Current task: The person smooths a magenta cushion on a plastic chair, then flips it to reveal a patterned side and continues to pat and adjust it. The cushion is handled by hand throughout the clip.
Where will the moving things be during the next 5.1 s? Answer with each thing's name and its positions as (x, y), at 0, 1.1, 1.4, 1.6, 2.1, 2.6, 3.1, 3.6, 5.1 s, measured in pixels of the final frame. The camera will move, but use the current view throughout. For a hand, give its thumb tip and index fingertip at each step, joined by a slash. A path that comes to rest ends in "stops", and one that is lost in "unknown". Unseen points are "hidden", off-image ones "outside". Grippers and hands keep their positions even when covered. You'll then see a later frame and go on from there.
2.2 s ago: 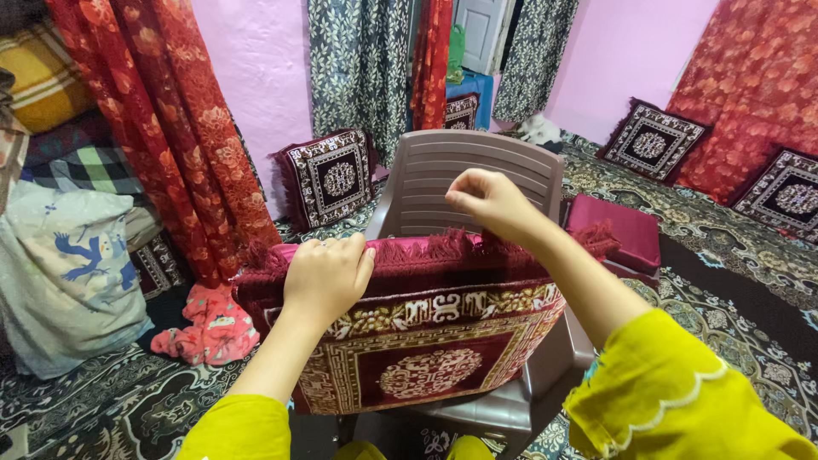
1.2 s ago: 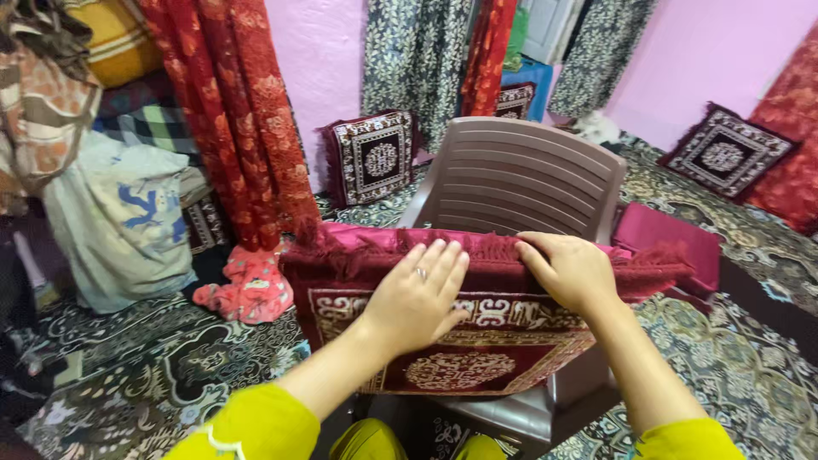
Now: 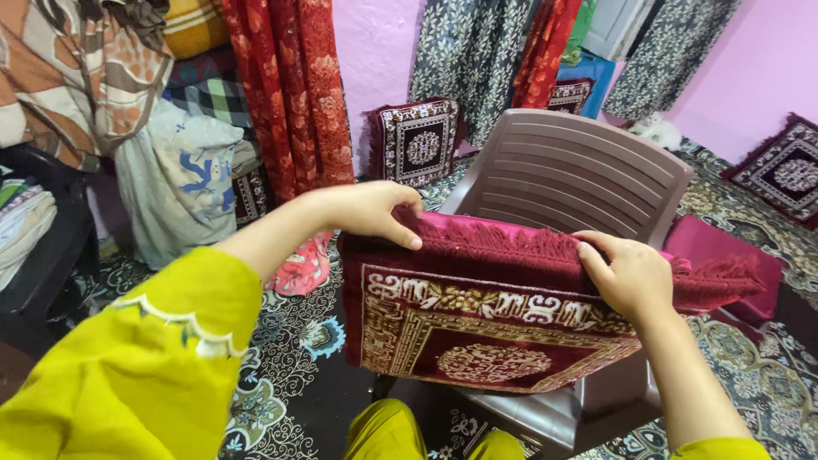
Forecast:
maroon patterned fringed cushion: (505, 309) (502, 307) (507, 305) (511, 309) (501, 300) (500, 296) (488, 297) (497, 311) (501, 311)
left hand: (417, 245)/(416, 223) (434, 191)/(423, 174) (381, 227)/(378, 217) (378, 226)/(371, 229) (432, 264)/(414, 241) (425, 266)/(437, 237) (435, 255)/(418, 227) (432, 253)/(410, 249) (428, 255)/(410, 248)
right hand: (577, 247)/(575, 235) (579, 250)/(578, 236) (539, 238)/(543, 220) (445, 253)/(446, 228) (455, 196)/(453, 205) (498, 188)/(503, 186) (570, 257)/(592, 223) (666, 273)/(689, 243) (634, 218)/(629, 210)

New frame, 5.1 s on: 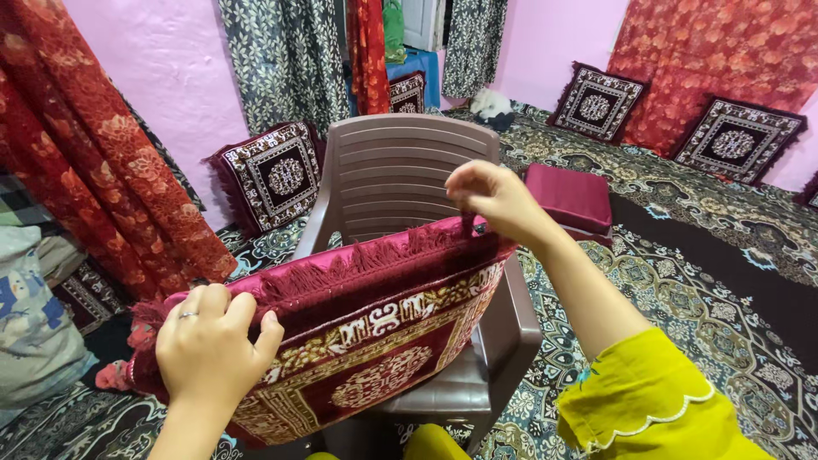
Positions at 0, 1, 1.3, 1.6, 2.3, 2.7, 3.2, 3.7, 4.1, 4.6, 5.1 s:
left hand: (269, 311)/(246, 312) (274, 307)/(248, 312) (275, 308)/(250, 310) (277, 308)/(252, 312) (279, 308)/(255, 313) (284, 309)/(258, 311) (351, 358)/(330, 298) (293, 289)/(252, 254) (275, 280)/(253, 266) (275, 275)/(255, 266) (279, 273)/(259, 266)
right hand: (450, 201)/(448, 193) (447, 240)/(444, 224) (431, 257)/(426, 234) (414, 266)/(413, 239) (371, 282)/(362, 249) (360, 268)/(356, 242) (358, 253)/(354, 240) (353, 249)/(353, 236) (315, 329)/(307, 283) (474, 258)/(487, 219) (384, 279)/(397, 239)

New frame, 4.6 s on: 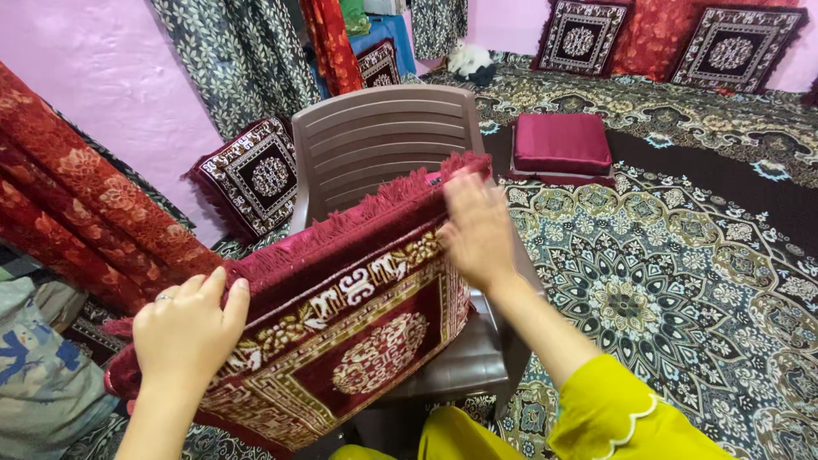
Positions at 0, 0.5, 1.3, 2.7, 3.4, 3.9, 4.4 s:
left hand: (239, 283)/(219, 277) (242, 280)/(223, 276) (235, 278)/(223, 268) (260, 354)/(247, 307) (313, 282)/(265, 258) (311, 278)/(275, 262) (311, 274)/(275, 252)
right hand: (446, 226)/(452, 183) (356, 265)/(361, 222) (336, 323)/(311, 285) (373, 217)/(369, 210) (332, 308)/(318, 267) (432, 246)/(455, 210) (446, 247)/(467, 222)

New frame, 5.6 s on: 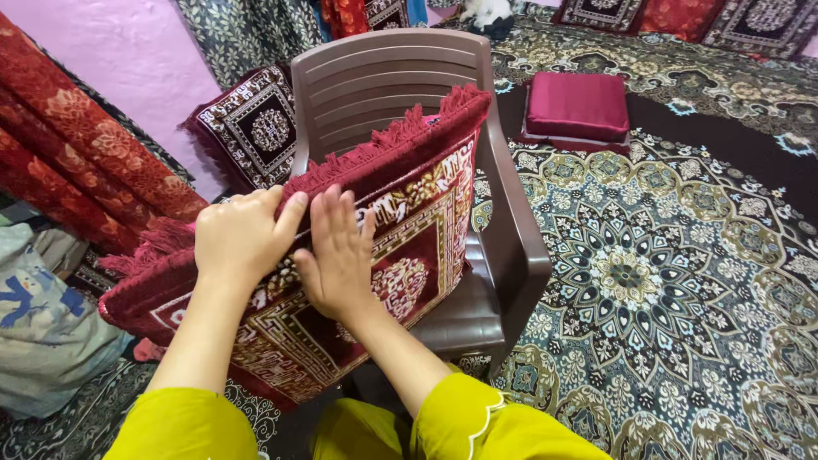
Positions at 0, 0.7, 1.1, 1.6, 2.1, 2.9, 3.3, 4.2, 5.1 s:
maroon patterned fringed cushion: (351, 256) (344, 265) (342, 267) (342, 271) (354, 261) (357, 267) (357, 263) (337, 276) (343, 257)
left hand: (303, 197)/(278, 198) (287, 192)/(282, 203) (285, 201)/(288, 190) (288, 203)/(290, 194) (341, 298)/(352, 261) (293, 275)/(280, 227) (317, 282)/(302, 237) (326, 236)/(281, 202) (316, 214)/(282, 193)
right hand: (314, 247)/(339, 199) (365, 223)/(406, 195) (432, 155)/(463, 119) (385, 150)/(381, 129) (368, 164)/(367, 156) (368, 162)/(368, 156) (368, 161)/(369, 156) (360, 198)/(360, 158) (397, 199)/(418, 157)

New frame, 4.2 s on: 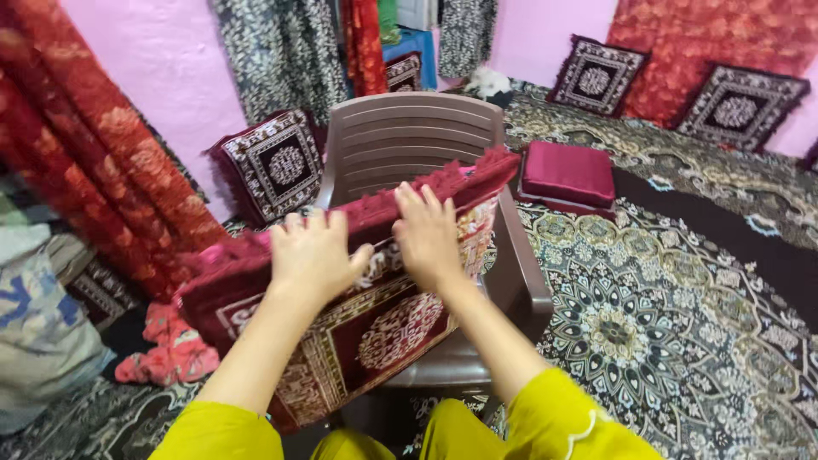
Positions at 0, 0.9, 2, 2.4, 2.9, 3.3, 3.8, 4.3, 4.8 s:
maroon patterned fringed cushion: (371, 291) (380, 273) (386, 270) (387, 270) (384, 280) (383, 277) (366, 287) (369, 290) (356, 265)
left hand: (368, 253)/(330, 220) (363, 233)/(334, 212) (360, 234)/(331, 215) (360, 232)/(333, 214) (365, 231)/(335, 215) (361, 226)/(329, 217) (359, 238)/(327, 215) (323, 264)/(272, 232) (287, 235)/(240, 219)
right hand: (399, 224)/(401, 191) (429, 228)/(450, 195) (464, 282)/(476, 277) (451, 309)/(465, 310) (410, 309)/(434, 292) (363, 294)/(395, 260) (378, 277)/(405, 240) (416, 326)/(426, 313) (360, 308)/(382, 277)

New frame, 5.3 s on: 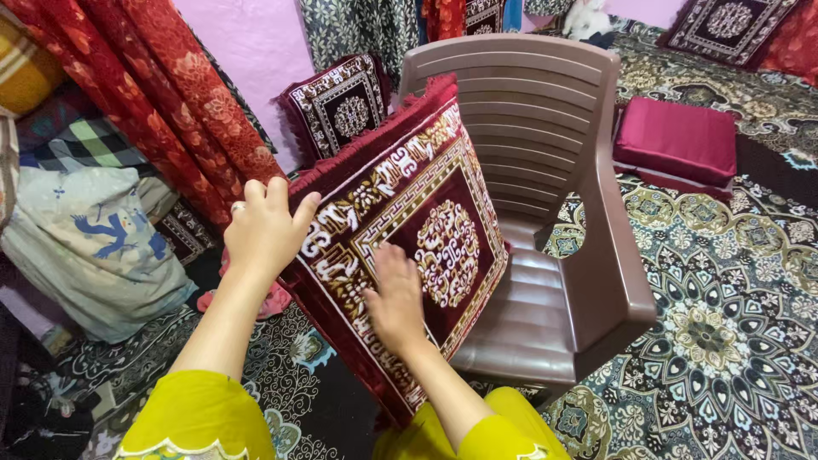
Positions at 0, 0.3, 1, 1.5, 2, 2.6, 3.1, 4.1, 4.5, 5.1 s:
maroon patterned fringed cushion: (406, 245) (405, 242) (406, 245) (430, 264) (478, 345) (485, 387) (481, 403) (478, 403) (481, 398) (487, 398)
left hand: (317, 199)/(281, 194) (311, 198)/(281, 191) (306, 191)/(272, 193) (305, 221)/(293, 243) (313, 365)/(334, 382) outside outside/(399, 423) (371, 453)/(371, 423) (375, 457)/(375, 430) outside/(379, 428)
right hand: (368, 287)/(382, 248) (430, 286)/(452, 269) (466, 319)/(461, 329) (523, 325)/(501, 332) (624, 375)/(608, 391) (649, 419)/(658, 431) outside/(481, 437) outside (553, 451)/(551, 406) outside/(506, 436)

